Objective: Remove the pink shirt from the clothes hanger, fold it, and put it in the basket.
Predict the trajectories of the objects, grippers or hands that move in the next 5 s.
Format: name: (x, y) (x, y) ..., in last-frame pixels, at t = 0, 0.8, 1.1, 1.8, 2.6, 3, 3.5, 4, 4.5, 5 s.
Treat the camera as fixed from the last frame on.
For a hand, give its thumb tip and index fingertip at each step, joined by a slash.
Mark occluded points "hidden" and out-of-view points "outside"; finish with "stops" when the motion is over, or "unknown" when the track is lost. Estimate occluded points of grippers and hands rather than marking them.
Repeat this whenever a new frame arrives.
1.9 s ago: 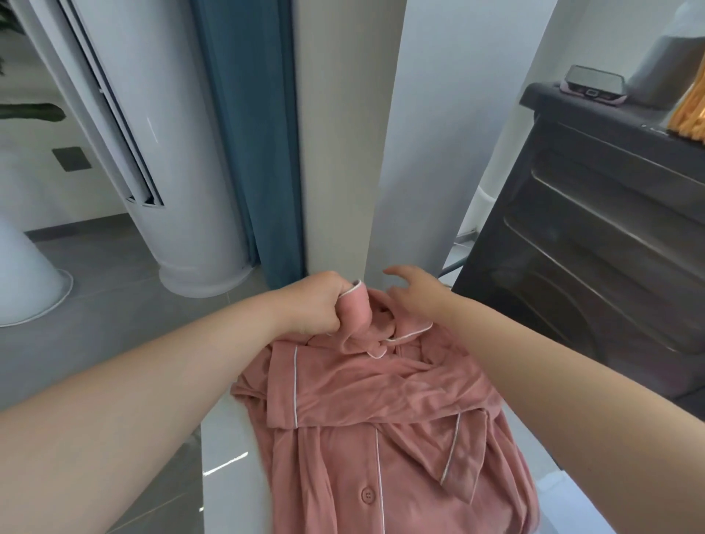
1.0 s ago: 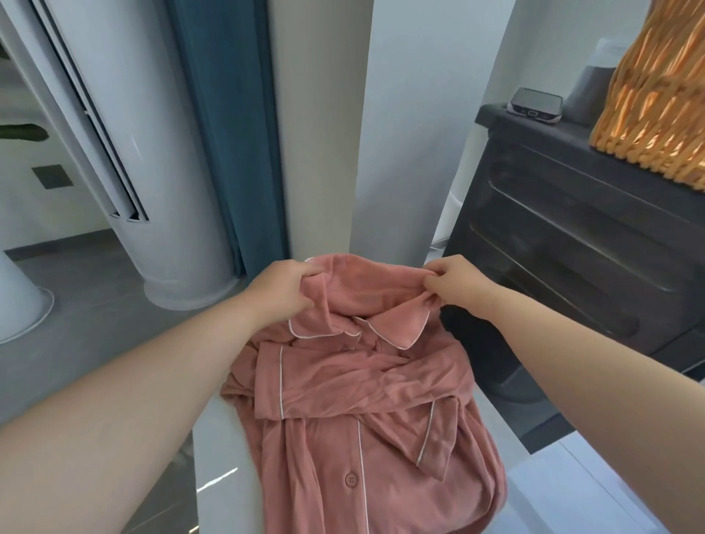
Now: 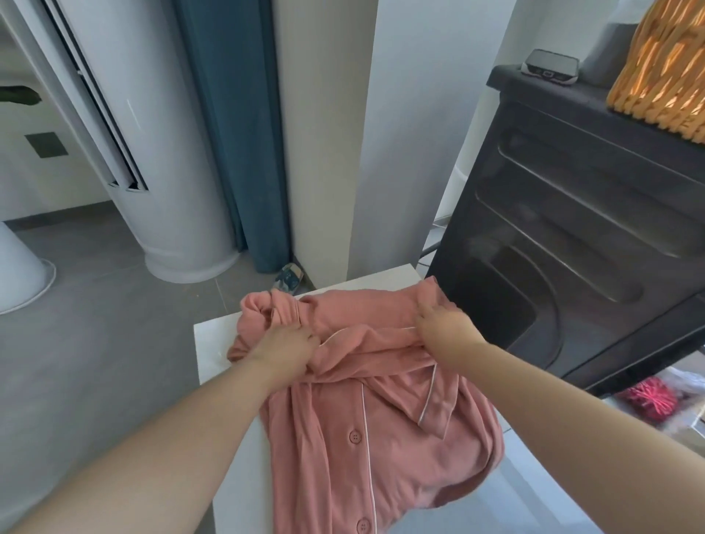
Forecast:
pink pajama shirt: (363, 402) (362, 390) (356, 389) (348, 402) (346, 406) (345, 402) (356, 377) (366, 375) (364, 368) (375, 372)
left hand: (308, 352)/(309, 347) (344, 334)/(329, 303) (322, 338)/(322, 311) (278, 385)/(270, 398) (250, 384)/(243, 380) (280, 354)/(279, 315) (319, 320)/(316, 308) (308, 306)/(284, 277) (303, 286)/(286, 274) (294, 299)/(288, 278)
right hand: (435, 327)/(422, 320) (386, 323)/(389, 303) (387, 324)/(389, 302) (349, 424)/(339, 399) (340, 479)/(336, 406) (340, 423)/(337, 389) (368, 329)/(372, 319) (398, 292)/(389, 268) (426, 275)/(425, 277) (462, 252)/(456, 250)

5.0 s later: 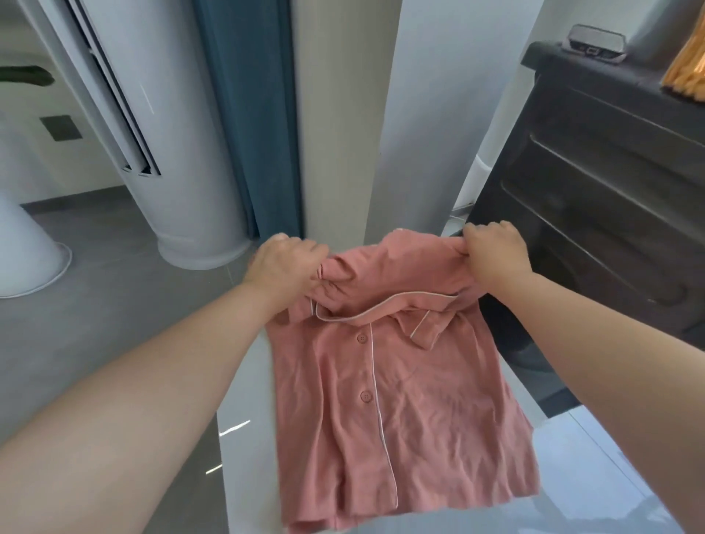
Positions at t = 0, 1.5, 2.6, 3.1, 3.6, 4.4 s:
pink pajama shirt: (391, 369) (393, 396) (397, 395) (391, 396) (392, 396) (379, 397)
left hand: (309, 291)/(304, 269) (375, 328)/(349, 302) (382, 337)/(355, 305) (383, 339)/(357, 306) (376, 339)/(357, 305) (251, 324)/(248, 337)
right hand: (487, 246)/(480, 244) (478, 308)/(480, 314) (493, 307)/(516, 336) (542, 366)/(540, 359) (453, 336)/(455, 303) (364, 354)/(363, 320)

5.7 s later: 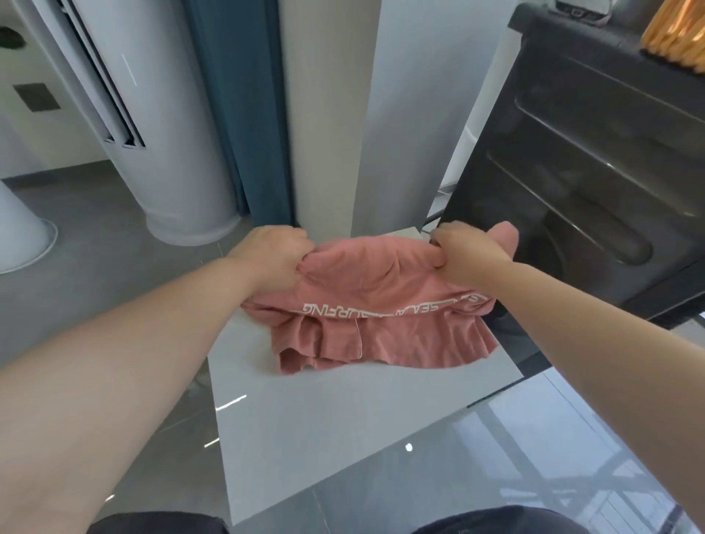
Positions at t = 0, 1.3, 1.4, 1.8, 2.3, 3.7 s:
pink pajama shirt: (380, 299) (380, 347) (380, 352) (390, 372) (469, 319) outside
left hand: (302, 263)/(299, 264) (372, 318)/(353, 294) (380, 317)/(358, 295) (397, 336)/(395, 323) (520, 251)/(513, 228) outside
right hand: (440, 260)/(441, 254) (436, 320)/(429, 298) (438, 333)/(423, 305) (445, 321)/(444, 298) (551, 252)/(495, 278) outside

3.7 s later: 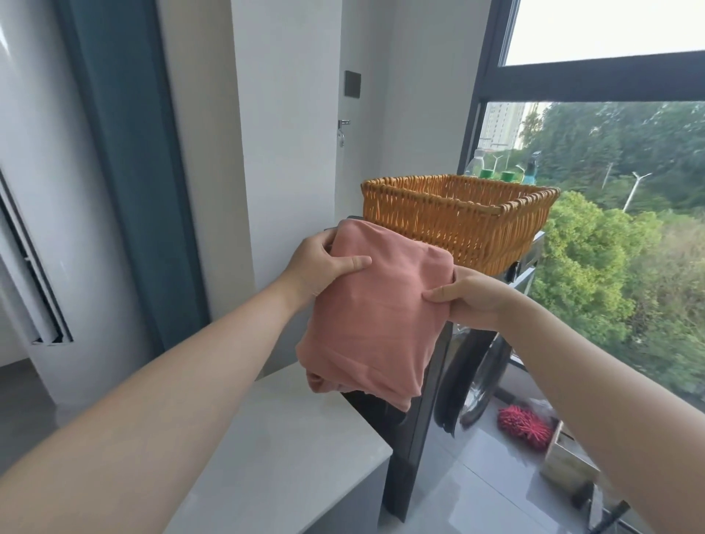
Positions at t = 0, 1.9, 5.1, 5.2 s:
pink pajama shirt: (377, 312) (479, 42) hidden (464, 229)
left hand: (370, 258)/(363, 242) (440, 72)/(441, 75) unknown
right hand: (416, 301)/(399, 277) (493, 65)/(482, 89) unknown

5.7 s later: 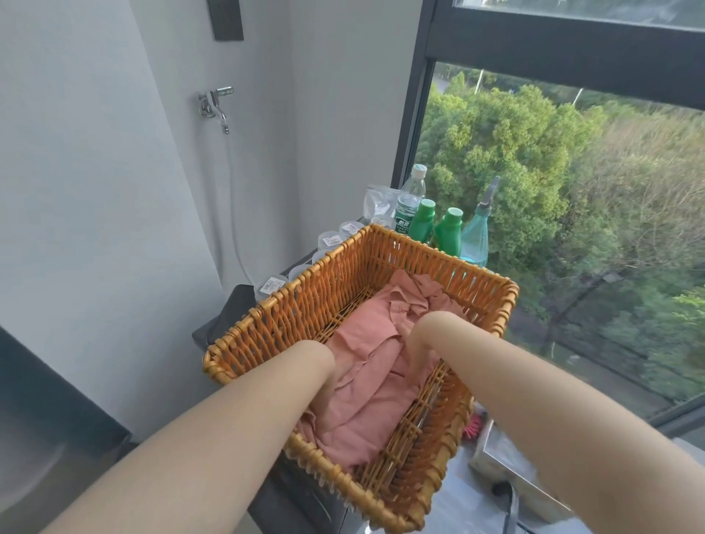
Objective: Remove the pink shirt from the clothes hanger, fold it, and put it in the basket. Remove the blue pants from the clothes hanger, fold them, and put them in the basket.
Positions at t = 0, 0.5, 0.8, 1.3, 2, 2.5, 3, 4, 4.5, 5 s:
pink pajama shirt: (378, 371) (373, 370) (411, 397) stops

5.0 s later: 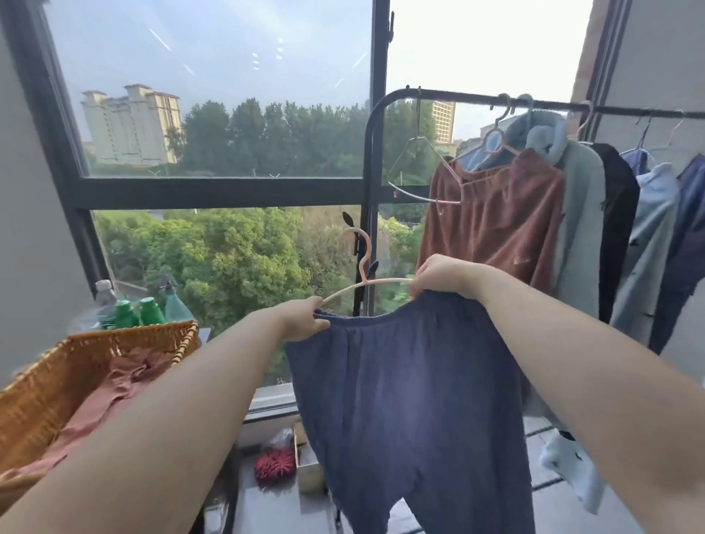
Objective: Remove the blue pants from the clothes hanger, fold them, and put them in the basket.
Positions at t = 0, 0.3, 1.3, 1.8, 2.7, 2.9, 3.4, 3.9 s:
blue pants: (413, 413) (342, 396) (265, 377) (236, 401) (268, 387) (284, 377) (339, 353) (365, 336)
peach plastic hanger: (366, 282) (319, 263) (231, 200) (283, 214) (325, 218) (366, 208) (469, 214) (511, 203)
left hand: (327, 322)/(320, 300) (257, 280)/(252, 291) (168, 242)/(172, 254) (228, 249)/(234, 255) (255, 256)/(266, 250) (257, 243)/(272, 237) (317, 228)/(338, 218) (353, 211)/(377, 200)
right hand: (414, 295)/(421, 295) (367, 273)/(385, 274) (380, 287)/(374, 289) (353, 224)/(356, 225) (408, 222)/(408, 226) (455, 217)/(450, 222) (566, 213)/(570, 218) (601, 206)/(596, 206)

